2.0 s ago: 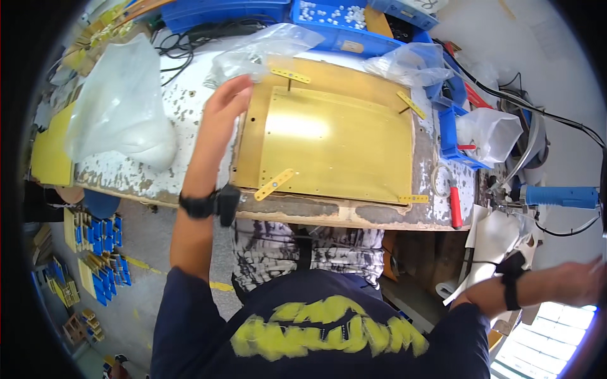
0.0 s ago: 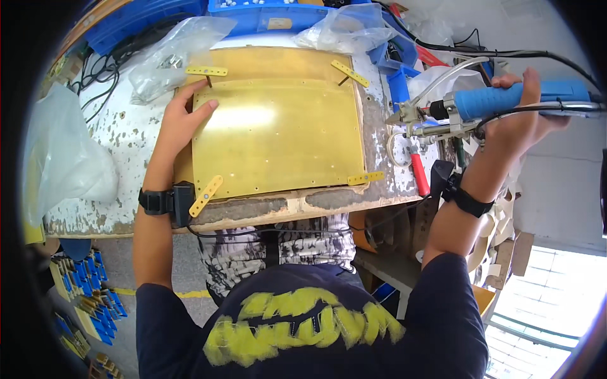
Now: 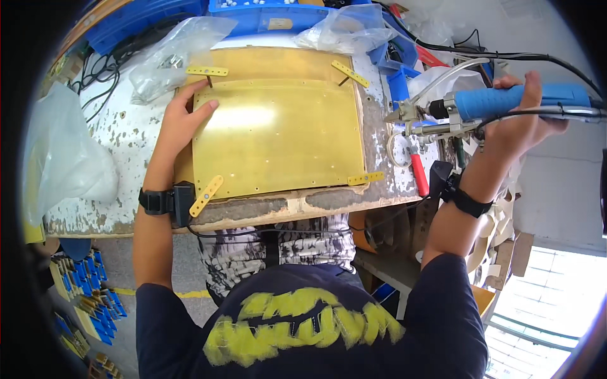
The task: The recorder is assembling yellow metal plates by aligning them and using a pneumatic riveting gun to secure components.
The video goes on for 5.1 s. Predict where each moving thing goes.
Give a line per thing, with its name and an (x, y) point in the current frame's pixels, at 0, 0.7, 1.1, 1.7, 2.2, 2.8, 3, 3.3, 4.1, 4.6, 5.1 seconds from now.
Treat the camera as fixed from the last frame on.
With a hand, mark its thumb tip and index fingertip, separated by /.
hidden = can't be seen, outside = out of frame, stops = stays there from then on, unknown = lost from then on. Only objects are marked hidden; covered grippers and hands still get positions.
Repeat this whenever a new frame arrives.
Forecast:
blue pneumatic fastening gun: (484, 103) (481, 107) (466, 99) (440, 93) (485, 74) (230, 24) (235, 33) (231, 35) (225, 36) (397, 37) (382, 56)
left hand: (215, 103)/(209, 84) (214, 103)/(208, 85) (212, 103)/(207, 84) (214, 104)/(209, 85) (212, 97)/(211, 79) (229, 90)/(225, 71) (232, 88)/(227, 70) (234, 87)/(229, 70) (235, 87)/(229, 71) (226, 92)/(223, 76) (216, 97)/(215, 82)
right hand: (523, 71)/(546, 88) (518, 68)/(554, 89) (500, 54)/(540, 71) (464, 50)/(511, 58) (522, 20)/(559, 40) unknown

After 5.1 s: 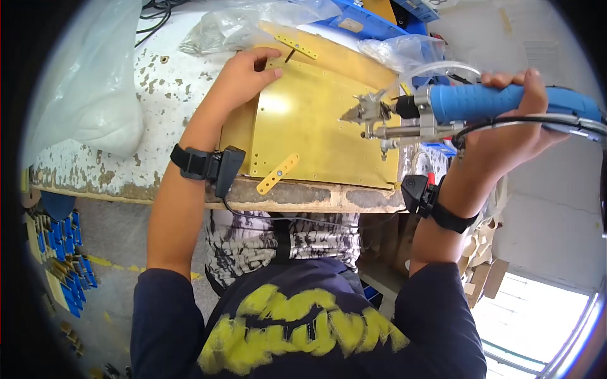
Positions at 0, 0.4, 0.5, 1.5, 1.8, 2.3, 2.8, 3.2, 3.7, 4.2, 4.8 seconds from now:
blue pneumatic fastening gun: (465, 102) (456, 71) (453, 71) (359, 32) (355, 35) (364, 28) (482, 176) (466, 182) (463, 182) (479, 66) (423, 19)
left hand: (280, 73)/(278, 58) (302, 107)/(305, 95) (299, 107)/(301, 96) (275, 85)/(281, 59) (274, 85)/(281, 58) (277, 86)/(283, 60) (275, 70)/(273, 55) (272, 68)/(271, 49) (271, 71)/(273, 54) (275, 72)/(277, 53) (286, 65)/(283, 58)
right hand: (525, 70)/(549, 90) (556, 41)/(552, 43) (554, 41)/(550, 44) outside outside outside (537, 151)/(559, 155) (505, 158)/(529, 159) (495, 150)/(511, 148) (551, 52)/(535, 28) outside

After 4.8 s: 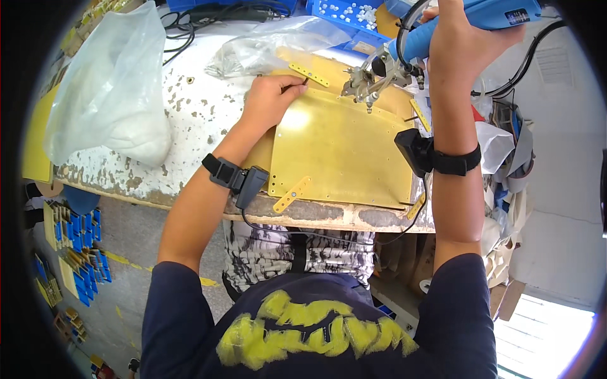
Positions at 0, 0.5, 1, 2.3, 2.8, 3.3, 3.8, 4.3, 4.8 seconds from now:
blue pneumatic fastening gun: (422, 41) (412, 42) (415, 42) (456, 75) (513, 99) (432, 188) (420, 202) (437, 182) (424, 99)
left hand: (302, 89)/(299, 82) (303, 88)/(299, 85) (303, 90)/(298, 84) (300, 92)/(297, 88) (307, 88)/(303, 78) (306, 87)/(302, 75) (307, 88)/(304, 75) (273, 127)/(273, 109) (271, 210)/(271, 190)
right hand: outside/(505, 5) outside outside/(496, 3) (476, 44)/(522, 52) (541, 82)/(569, 94) (479, 141)/(541, 143) (466, 158)/(473, 166) (495, 142)/(548, 142) unknown

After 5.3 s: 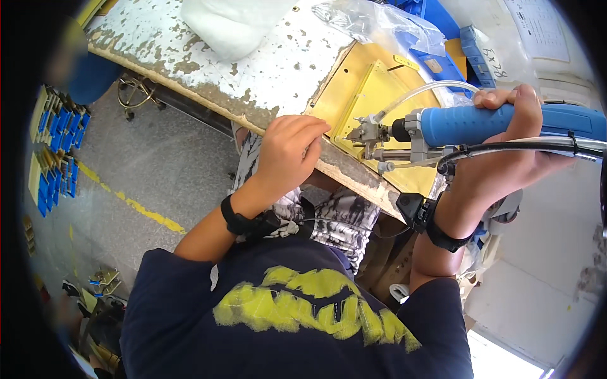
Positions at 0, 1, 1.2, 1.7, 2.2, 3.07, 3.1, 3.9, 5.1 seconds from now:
blue pneumatic fastening gun: (463, 125) (465, 130) (463, 130) (455, 131) (457, 127) (456, 129) (457, 129) (491, 154) (450, 130)
yellow T-handle alignment pin: (372, 150) (372, 150) (375, 162) stops
left hand: (316, 138)/(325, 128) (359, 192)/(356, 149) (366, 199)/(371, 162) (363, 198)/(367, 178) (377, 172)/(367, 166) (365, 173)/(360, 168) (360, 172)/(356, 167) (345, 145)/(350, 137) (329, 138)/(334, 125)
right hand: (518, 87)/(548, 103) (523, 107)/(544, 105) (526, 109)/(545, 104) (516, 95)/(540, 100) (519, 88)/(553, 111) (514, 100)/(542, 103) (516, 100)/(543, 104) (574, 137)/(564, 139) (507, 102)/(513, 100)

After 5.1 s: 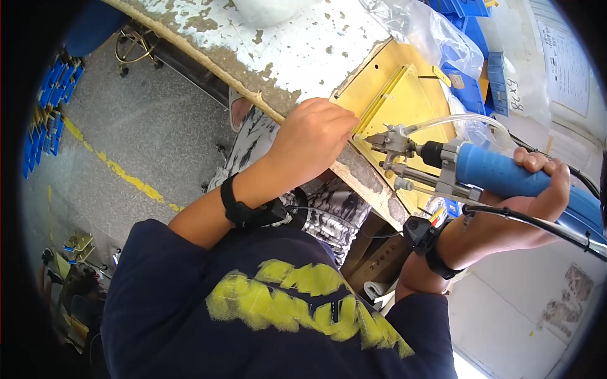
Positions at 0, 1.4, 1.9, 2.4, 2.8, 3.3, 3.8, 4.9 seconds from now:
blue pneumatic fastening gun: (486, 170) (482, 259) (481, 254) (485, 247) (483, 236) (481, 242) (508, 233) (510, 183)
yellow T-handle alignment pin: (390, 169) (427, 138) (448, 164) (460, 181) (422, 174) (421, 174) (450, 146) (450, 19)
yellow T-handle alignment pin: hidden (453, 228) (438, 207) (480, 201) (445, 188) (431, 188) (454, 153) (464, 43)
yellow T-handle alignment pin: hidden (482, 179) (482, 179) (482, 179) (482, 179) (482, 179) (466, 162) (464, 42)
left hand: (347, 134)/(355, 122) (400, 124)/(400, 112) (413, 193)/(417, 190) (449, 176)/(454, 165) (419, 171)/(425, 161) (414, 182)/(424, 172) (444, 149)/(445, 143) (434, 30)/(435, 14)
right hand: (546, 167)/(548, 163) (510, 259)/(512, 263) (506, 257)/(503, 251) (511, 246)/(511, 244) (511, 236)/(517, 242) (503, 234)/(511, 241) (537, 234)/(539, 240) (535, 183)/(545, 198)

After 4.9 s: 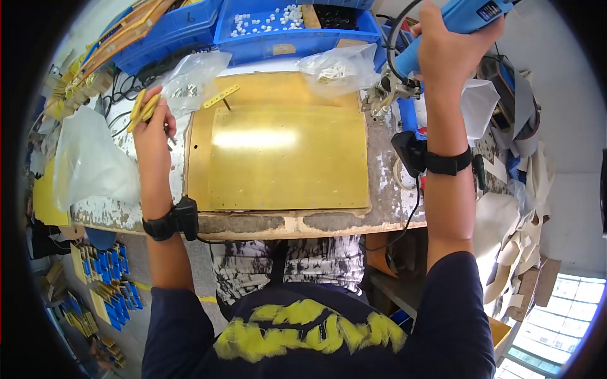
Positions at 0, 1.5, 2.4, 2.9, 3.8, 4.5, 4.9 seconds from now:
blue pneumatic fastening gun: (419, 52) (424, 34) (219, 25) (212, 35) (505, 148) (544, 255) (544, 255)
yellow drilled plate assembly: (288, 157) (288, 157) (288, 157) (288, 157) (288, 157) (288, 157) (263, 162)
yellow T-handle alignment pin: (138, 110) (183, 97) (208, 116) (208, 114) (192, 128) (192, 128) hidden
yellow T-handle alignment pin: (148, 108) (191, 96) (205, 114) (206, 112) (193, 125) (193, 125) hidden
yellow T-handle alignment pin: (150, 104) (184, 92) (204, 110) (206, 108) (193, 121) (193, 121) hidden
yellow T-handle alignment pin: (221, 96) (169, 92) (199, 104) (200, 104) (191, 117) (191, 117) hidden
left hand: (167, 100)/(164, 87) (198, 96)/(179, 68) (203, 116)/(202, 81) (203, 117)/(202, 83) (189, 151)/(184, 126) (224, 198)/(213, 176) (186, 226)/(172, 196)
right hand: (433, 4)/(485, 1) outside outside (161, 1)/outside (534, 82)/(561, 84) (347, 183)/(362, 163) (333, 224)/(354, 180)

